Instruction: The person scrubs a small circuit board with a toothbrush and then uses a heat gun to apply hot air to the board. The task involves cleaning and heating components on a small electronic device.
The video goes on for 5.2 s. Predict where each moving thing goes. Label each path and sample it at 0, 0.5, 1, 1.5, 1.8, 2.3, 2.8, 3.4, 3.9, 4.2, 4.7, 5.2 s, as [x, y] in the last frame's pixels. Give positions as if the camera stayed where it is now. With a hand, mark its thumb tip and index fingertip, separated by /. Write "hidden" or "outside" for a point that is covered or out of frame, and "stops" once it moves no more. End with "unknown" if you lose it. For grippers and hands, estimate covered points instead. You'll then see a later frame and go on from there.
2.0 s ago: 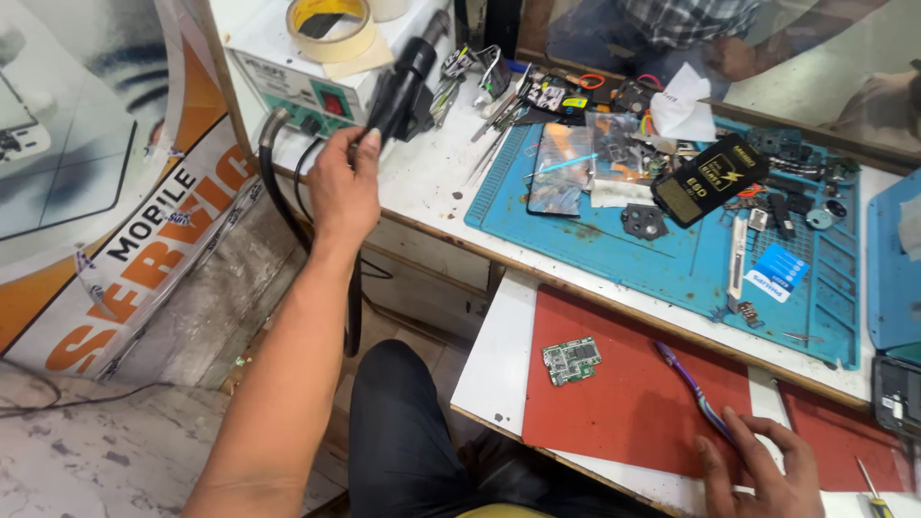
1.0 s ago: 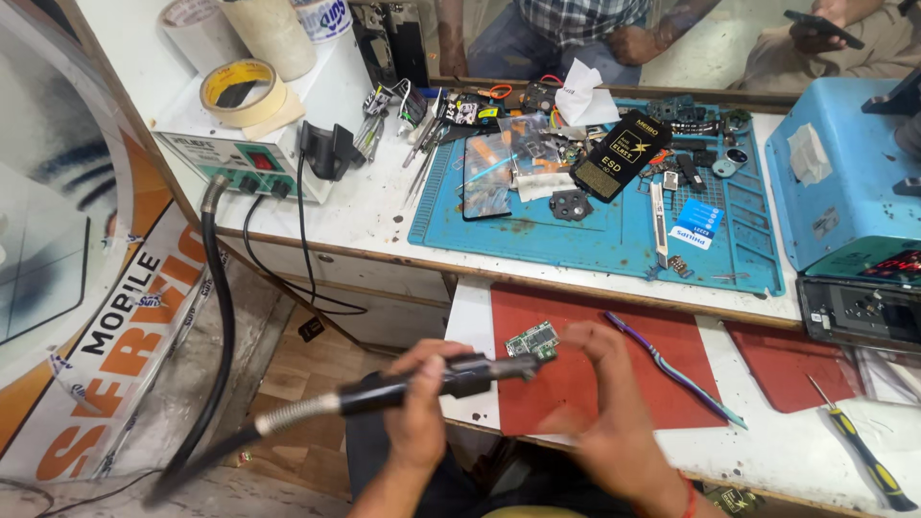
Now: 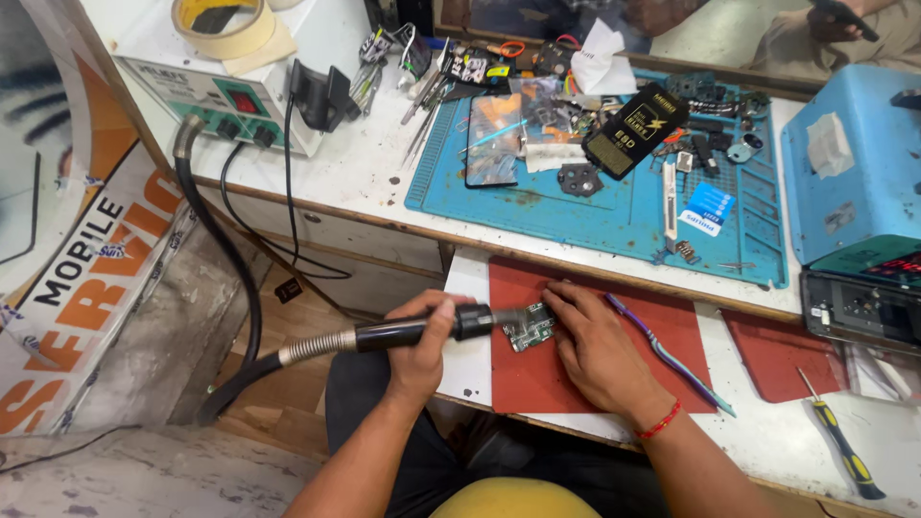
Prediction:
black hot air gun with hose: [424, 329] [427, 338] [430, 346] [424, 340] [429, 347] [433, 342] [427, 332] [433, 348] [423, 339] [437, 347] [435, 345] [424, 336]
left hand: [450, 301]/[468, 302] [461, 321]/[468, 310] [460, 322]/[465, 317] [458, 315]/[458, 304] [465, 329]/[466, 315] [464, 318]/[463, 306] [467, 320]/[469, 310] [462, 322]/[465, 310] [461, 320]/[464, 309] [472, 331]/[473, 315] [466, 321]/[463, 307] [463, 321]/[461, 306]
right hand: [558, 334]/[546, 293] [559, 332]/[548, 297] [560, 323]/[541, 293] [554, 322]/[537, 290] stops

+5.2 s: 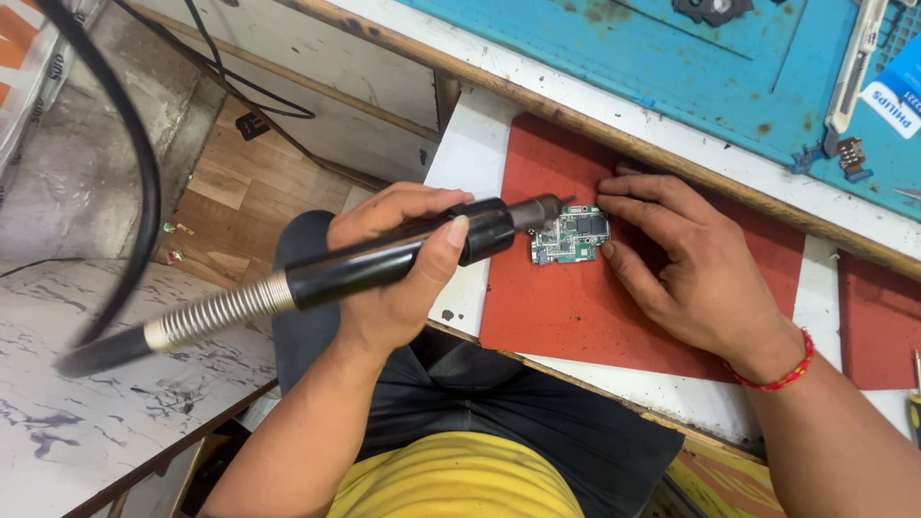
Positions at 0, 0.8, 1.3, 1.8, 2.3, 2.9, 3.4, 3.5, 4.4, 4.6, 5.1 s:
black hot air gun with hose: [404, 255] [411, 273] [412, 272] [401, 247] [422, 264] [413, 269] [415, 259] [420, 274] [422, 274] [428, 272] [419, 271]
left hand: [469, 241]/[471, 214] [473, 245]/[474, 210] [476, 258]/[481, 225] [466, 237]/[469, 213] [484, 257]/[485, 229] [479, 256]/[477, 226] [479, 246]/[478, 220] [477, 252]/[479, 225] [473, 248]/[477, 226] [476, 245]/[480, 223] [470, 249]/[472, 221]

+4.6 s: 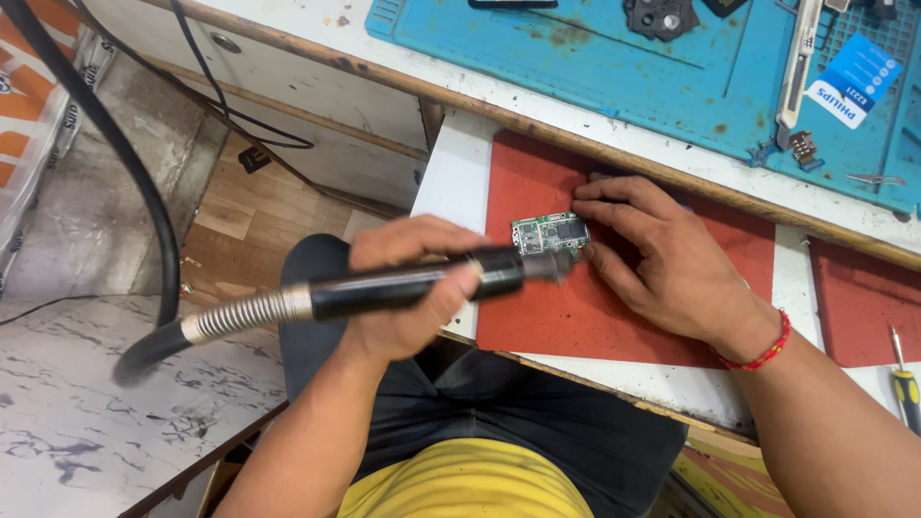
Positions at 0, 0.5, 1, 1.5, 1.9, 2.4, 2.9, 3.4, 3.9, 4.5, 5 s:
small green circuit board: [550, 237] [550, 234] [558, 243] [568, 252] [574, 253] [568, 251] [573, 246] [567, 254] stops
left hand: [462, 257]/[465, 236] [457, 261]/[458, 235] [474, 263]/[475, 239] [473, 255]/[475, 235] [466, 257]/[467, 233] [469, 262]/[472, 244] [473, 271]/[476, 243] [483, 273]/[486, 238] [479, 271]/[478, 244] [478, 270]/[479, 246] [482, 280]/[484, 248]
right hand: [589, 254]/[575, 202] [591, 253]/[582, 203] [597, 259]/[588, 209] [606, 275]/[614, 229] [614, 266]/[612, 220] [586, 287]/[603, 215] [591, 279]/[617, 212] [597, 277]/[607, 215] [603, 272]/[605, 222] stops

